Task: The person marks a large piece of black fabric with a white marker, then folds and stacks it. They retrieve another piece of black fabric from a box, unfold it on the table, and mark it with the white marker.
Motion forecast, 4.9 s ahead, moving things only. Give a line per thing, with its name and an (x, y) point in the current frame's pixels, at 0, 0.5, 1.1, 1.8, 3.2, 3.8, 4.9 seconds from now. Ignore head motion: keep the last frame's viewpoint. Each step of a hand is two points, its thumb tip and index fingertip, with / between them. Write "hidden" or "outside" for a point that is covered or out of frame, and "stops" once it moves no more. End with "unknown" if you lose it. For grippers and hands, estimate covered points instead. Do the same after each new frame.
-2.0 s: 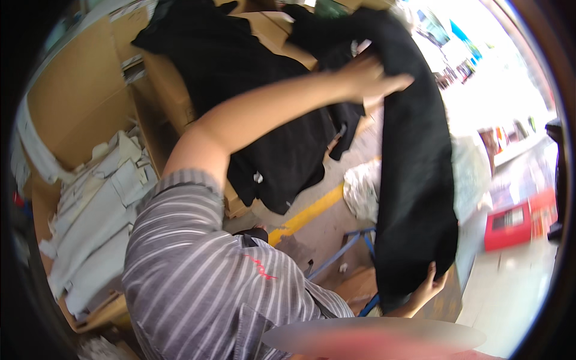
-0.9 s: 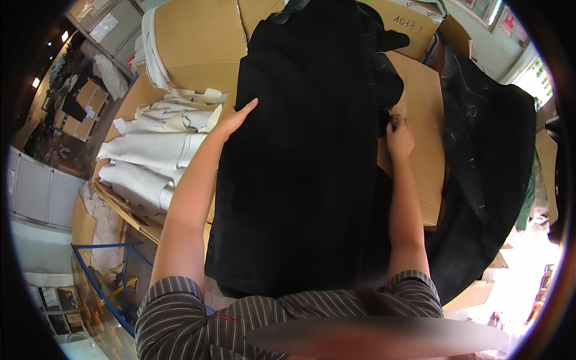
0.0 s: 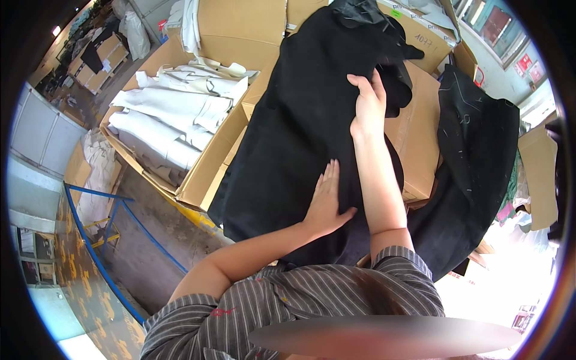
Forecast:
black fabric piece with holes: (306, 135) (294, 107) (170, 259) (105, 334) (136, 298) (132, 302) (121, 317)
left hand: (356, 208)/(337, 166) (212, 208)/(208, 181) (131, 337)/(129, 325) outside (104, 294)/(104, 291) (111, 299)/(110, 295) (80, 331)/(78, 329)
right hand: (350, 76)/(358, 59) (369, 65)/(368, 66) unknown

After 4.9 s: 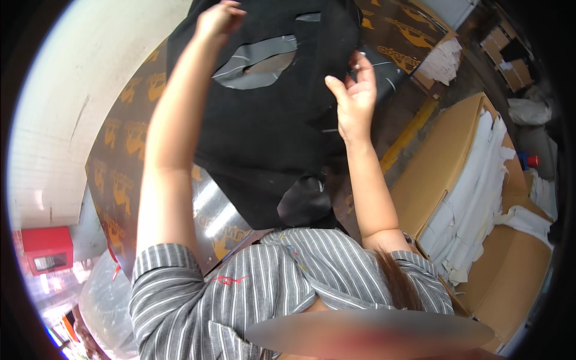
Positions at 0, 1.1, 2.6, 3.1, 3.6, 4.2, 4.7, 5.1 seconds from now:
black fabric piece with holes: (275, 108) (223, 129) (186, 214) (216, 167) (216, 134) (225, 152) (180, 185) (157, 217)
left hand: (235, 7)/(240, 3) (125, 279)/(133, 280) (125, 266)/(121, 264) (166, 178)/(157, 171) (145, 170)/(149, 166) (54, 214)/(51, 231) (164, 320)/(184, 312) (143, 314)/(143, 315)
right hand: (326, 78)/(348, 49) (341, 162)/(322, 156) (499, 190)/(499, 182) (477, 202)/(475, 191) (471, 197)/(468, 189) (478, 189)/(476, 177) (474, 153)/(471, 144) (478, 113)/(474, 104)

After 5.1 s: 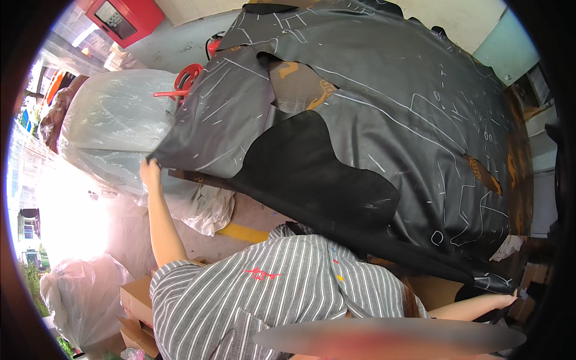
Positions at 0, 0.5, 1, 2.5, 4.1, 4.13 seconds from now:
black fabric piece with holes: (351, 126) (425, 147) (490, 100) (477, 89) (473, 281) (469, 291)
left hand: (148, 161)/(146, 160) (82, 155)/(84, 155) (145, 1)/(133, 7) (161, 54)/(166, 55) (447, 81)/(448, 86) (459, 90)/(459, 95)
right hand: (510, 284)/(512, 278) (486, 339)/(490, 332) (546, 221)/(545, 220) (536, 170)/(543, 182) (469, 328)/(470, 332) (467, 336)/(468, 341)

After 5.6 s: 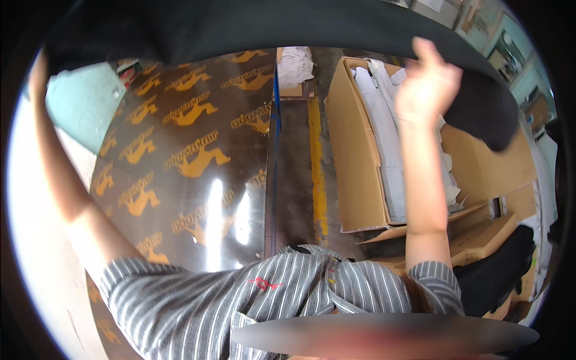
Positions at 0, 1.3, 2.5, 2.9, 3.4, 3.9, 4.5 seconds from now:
black fabric piece with holes: (279, 25) (355, 159) stops
black fabric piece with white outlines: (460, 286) (460, 286) (471, 277) (470, 268) (468, 271) (461, 274) (394, 277)
white marker: hidden (459, 333) (505, 250) hidden hidden hidden hidden
left hand: (85, 25)/(89, 24) (420, 270)/(421, 270) (475, 281)/(472, 256) (457, 289)/(462, 279) (449, 310)/(449, 306) (466, 289)/(468, 281) outside
right hand: (421, 40)/(435, 56) (453, 324)/(457, 332) (493, 262)/(501, 254) (507, 273)/(506, 281) (503, 278)/(501, 288) (528, 287)/(527, 291) (518, 86)/(521, 86)

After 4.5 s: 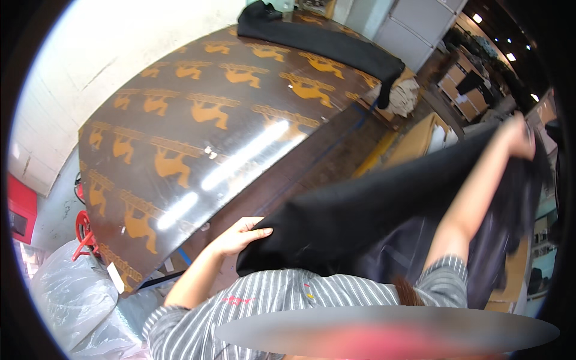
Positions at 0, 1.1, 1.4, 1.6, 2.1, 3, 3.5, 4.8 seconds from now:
black fabric piece with white outlines: (387, 216) (254, 112) (249, 108) (246, 105) (199, 139) (199, 161) (212, 152) (227, 162)
left hand: (271, 231)/(280, 227) (244, 104)/(239, 99) (224, 98)/(220, 99) (207, 80)/(205, 83) (70, 205)/(76, 211) (79, 218)/(93, 218) (96, 205)/(106, 205) (227, 198)/(237, 200)
right hand: (518, 106)/(525, 118) (302, 106)/(308, 98) (298, 108)/(302, 101) (303, 107)/(308, 101) (295, 109)/(302, 99) (302, 177)/(288, 175) (394, 168)/(391, 164) (358, 174)/(355, 172)

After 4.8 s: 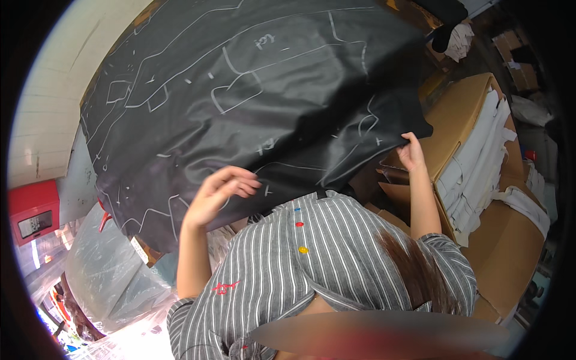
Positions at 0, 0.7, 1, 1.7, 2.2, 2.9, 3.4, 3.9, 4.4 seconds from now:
black fabric piece with white outlines: (248, 99) (339, 92) (373, 88) (364, 81) (289, 69) (263, 55) (263, 47) (277, 50) (272, 58)
white marker: hidden hidden hidden hidden (414, 28) outside outside (366, 5) outside
left hand: (238, 182)/(252, 176) (381, 161)/(384, 179) (394, 168)/(390, 194) (400, 166)/(395, 195) (235, 86)/(212, 90) (207, 45)/(174, 56) (214, 52)/(177, 57) (281, 56)/(236, 41) (233, 92)/(197, 104)
right hand: (403, 134)/(400, 128) (415, 153)/(405, 149) (445, 86)/(430, 83) (449, 78)/(442, 66) (409, 32)/(408, 24) (346, 1)/outside (349, 9)/outside (360, 19)/(359, 7) (319, 1)/outside

